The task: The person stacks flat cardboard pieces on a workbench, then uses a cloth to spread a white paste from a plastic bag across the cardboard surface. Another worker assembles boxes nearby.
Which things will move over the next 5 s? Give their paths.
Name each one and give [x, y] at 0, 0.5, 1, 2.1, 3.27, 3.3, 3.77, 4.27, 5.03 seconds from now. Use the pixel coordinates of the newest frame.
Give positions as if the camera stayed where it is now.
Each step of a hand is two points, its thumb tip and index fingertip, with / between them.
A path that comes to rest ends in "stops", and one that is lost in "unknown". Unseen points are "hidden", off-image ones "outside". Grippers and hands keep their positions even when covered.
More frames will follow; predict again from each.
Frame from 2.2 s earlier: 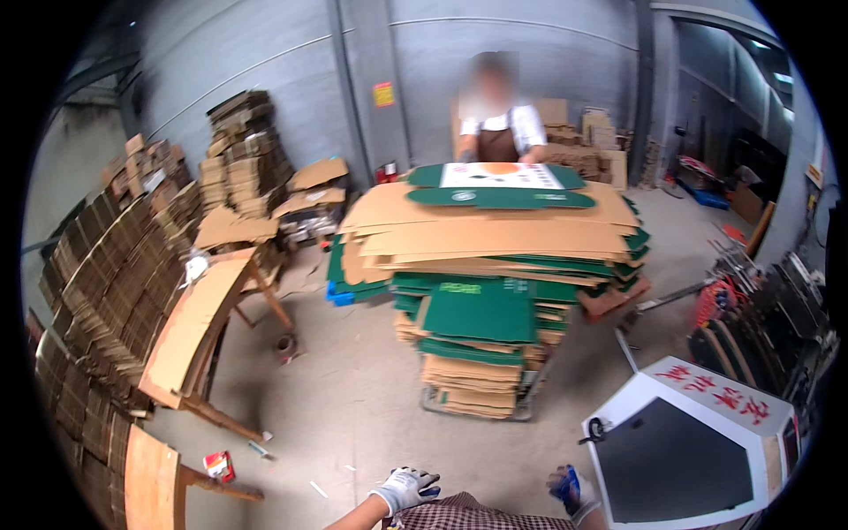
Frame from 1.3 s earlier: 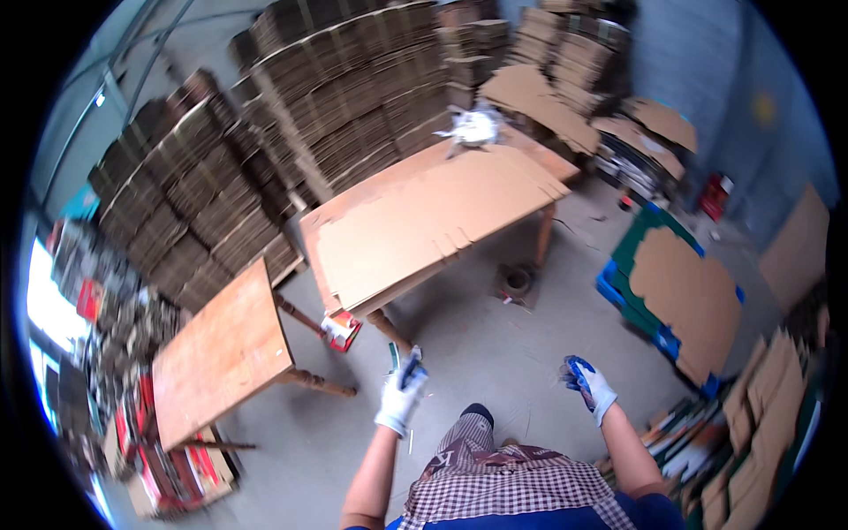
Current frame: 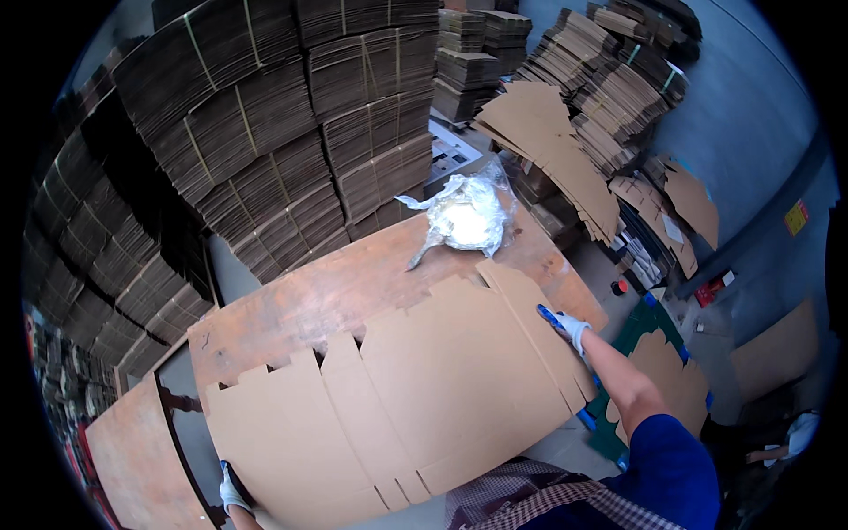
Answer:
stack of flat brown cardboard box blanks: [404, 395] [398, 407] [403, 394] [613, 287] [503, 373] [510, 376] [582, 291] [540, 306] [549, 282]
left hand: [219, 459]/[240, 468] [245, 413]/[214, 388] [354, 323]/[358, 349] [348, 365]/[328, 347] [508, 416]/[408, 363] [508, 421]/[411, 371] [455, 381]/[372, 340] [430, 284]/[414, 292] [416, 288]/[406, 293]
right hand: [540, 308]/[542, 324] [558, 324]/[549, 319] [597, 351]/[591, 326] [573, 297]/[567, 281] [604, 293]/[599, 289] [603, 293]/[598, 289] [616, 300]/[612, 288] [590, 280]/[585, 287] [584, 265]/[581, 279]

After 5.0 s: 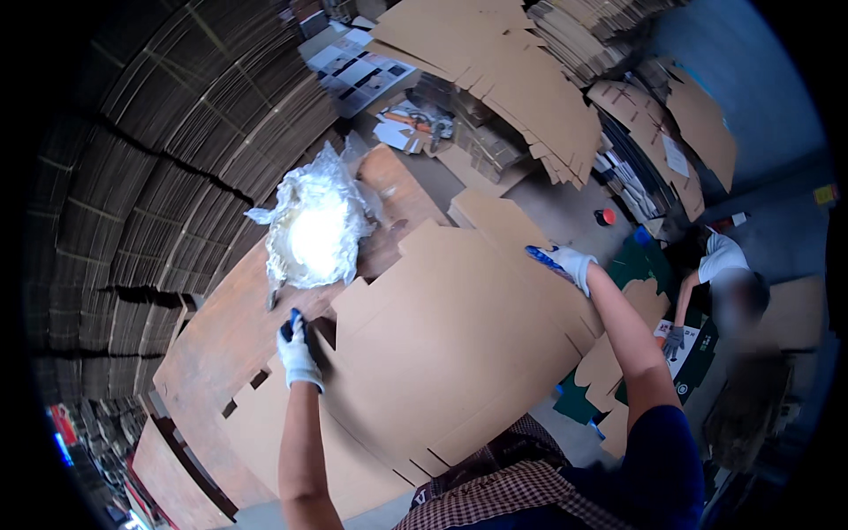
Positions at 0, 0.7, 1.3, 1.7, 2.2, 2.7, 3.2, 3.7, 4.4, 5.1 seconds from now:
stack of flat brown cardboard box blanks: [404, 360] [418, 355] [450, 336] [469, 335] [483, 324] [494, 322] [520, 307] [521, 301] [507, 295] [510, 296]
left hand: [297, 315]/[294, 317] [518, 371]/[513, 342] [519, 355]/[514, 316] [510, 358]/[508, 316] [497, 364]/[496, 322] [493, 369]/[490, 327] [581, 279]/[567, 250] [555, 307]/[556, 256] [579, 311]/[570, 261] [562, 327]/[559, 270]
right hand: [527, 251]/[530, 259] [535, 251]/[535, 257] [547, 244]/[552, 251] [541, 247]/[543, 254] [542, 263]/[534, 274] [563, 261]/[549, 279] [573, 310]/[557, 309] [580, 311]/[564, 317] [568, 287]/[542, 292] [582, 290]/[568, 295]

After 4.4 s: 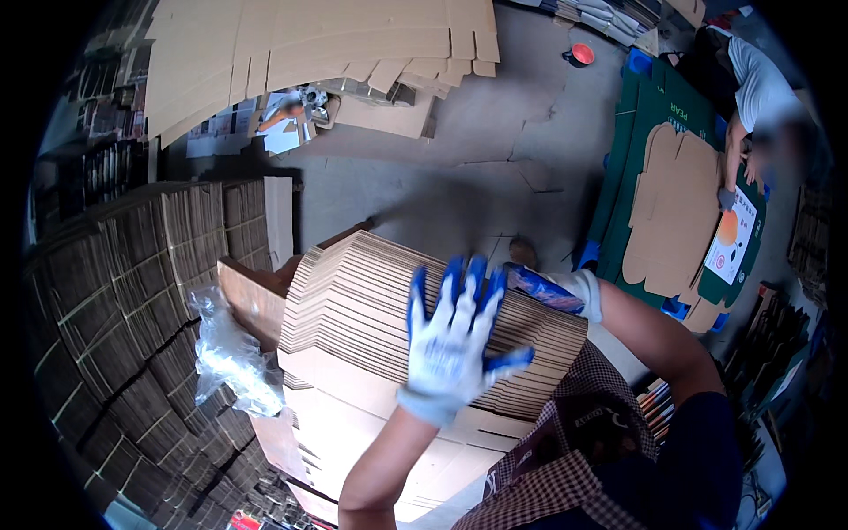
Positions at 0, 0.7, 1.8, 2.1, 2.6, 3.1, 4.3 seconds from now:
left hand: [522, 354]/[485, 274] [509, 371]/[472, 297] [520, 353]/[487, 287] [521, 353]/[487, 286] [510, 363]/[482, 297] [501, 330]/[485, 283] [494, 325]/[488, 290]
right hand: [523, 272]/[491, 285] [537, 288]/[515, 304] [512, 294]/[493, 299] [507, 298]/[503, 302] [511, 296]/[511, 301] [513, 296]/[513, 302] [516, 292]/[516, 294]

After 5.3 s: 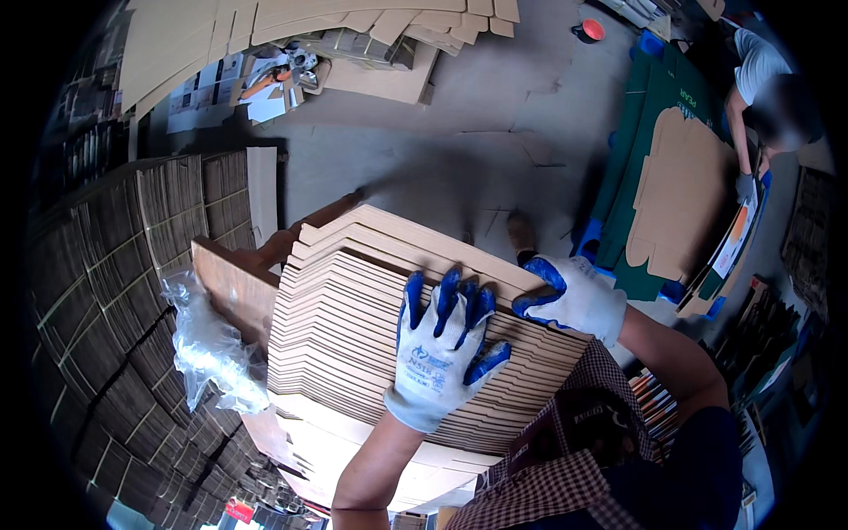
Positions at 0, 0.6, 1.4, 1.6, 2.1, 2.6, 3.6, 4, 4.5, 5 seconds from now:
stack of flat brown cardboard box blanks: [401, 374] [403, 372] [421, 371] [420, 373] [422, 369] [421, 374] [405, 366] [411, 367] [401, 370] [398, 372]
left hand: [500, 349]/[487, 300] [457, 311]/[466, 272] [434, 282]/[445, 251] [424, 287]/[435, 253] [424, 285]/[432, 259] [430, 267]/[428, 230] [500, 329]/[506, 298] [510, 368]/[495, 304] [514, 379]/[495, 302] [512, 387]/[493, 313]
right hand: [517, 314]/[523, 275] [533, 294]/[527, 271] [528, 298]/[516, 269] [529, 293]/[515, 265] [533, 296]/[517, 272] [522, 311]/[512, 274] [531, 301]/[522, 265] [524, 318]/[523, 258] [523, 320]/[529, 252] [521, 321]/[534, 246]

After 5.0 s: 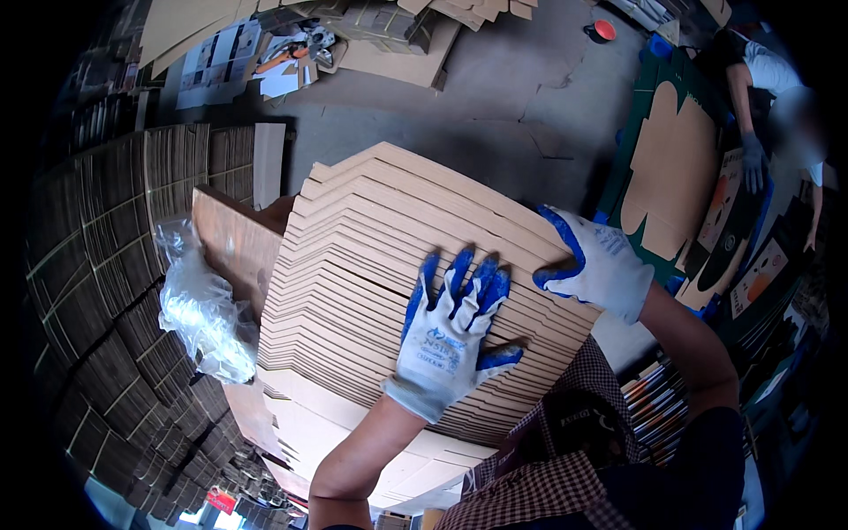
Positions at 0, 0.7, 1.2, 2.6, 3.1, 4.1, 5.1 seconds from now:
stack of flat brown cardboard box blanks: [401, 334] [401, 335] [396, 337] [395, 341] [391, 343] [396, 360] [409, 369]
left hand: [526, 355]/[510, 267] [521, 359]/[504, 275] [514, 369]/[494, 292] [524, 381]/[513, 298] [522, 386]/[514, 304] [422, 351]/[413, 315] [376, 313]/[366, 270]
right hand: [536, 284]/[549, 210] [541, 294]/[552, 210] [541, 296]/[554, 208] [530, 314]/[542, 225] [524, 325]/[532, 242] [558, 351]/[577, 313] [543, 386]/[550, 362]

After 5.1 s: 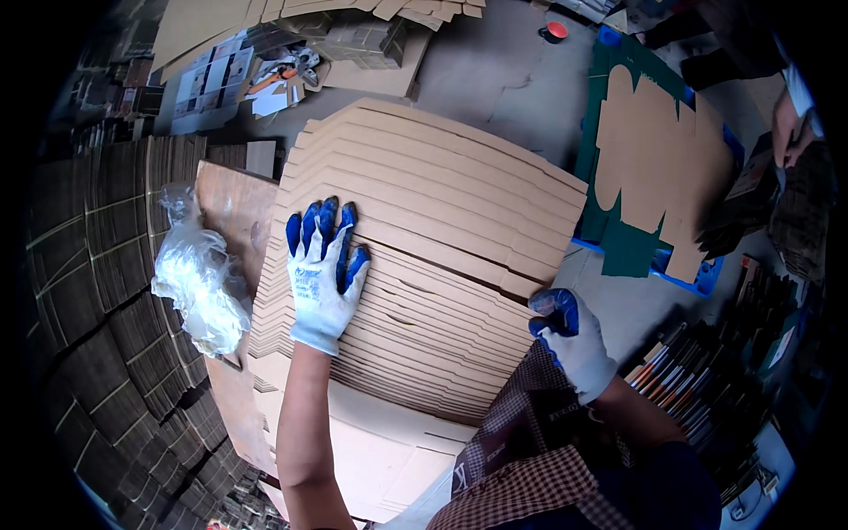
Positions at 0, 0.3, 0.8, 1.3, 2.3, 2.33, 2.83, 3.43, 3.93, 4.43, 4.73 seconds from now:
stack of flat brown cardboard box blanks: [395, 311] [393, 311] [394, 311] [394, 311] [389, 311] [389, 310] [382, 311] [378, 318] [376, 319] [368, 327] [368, 328]
left hand: [361, 256]/[350, 209] [363, 254]/[353, 213] [361, 252]/[350, 214] [360, 253]/[351, 214] [389, 268]/[372, 228] [402, 275]/[385, 233] [483, 345]/[455, 266] [477, 351]/[447, 272] [475, 357]/[446, 278] [472, 363]/[441, 285] [459, 372]/[424, 296]
right hand: [538, 329]/[540, 301] [543, 325]/[539, 307] [549, 328]/[542, 310] [541, 326]/[537, 308] [507, 297]/[516, 271] [498, 295]/[507, 268] [497, 284]/[508, 252] [489, 292]/[502, 261] [488, 292]/[500, 256] [480, 312]/[486, 272] [472, 313]/[480, 276]

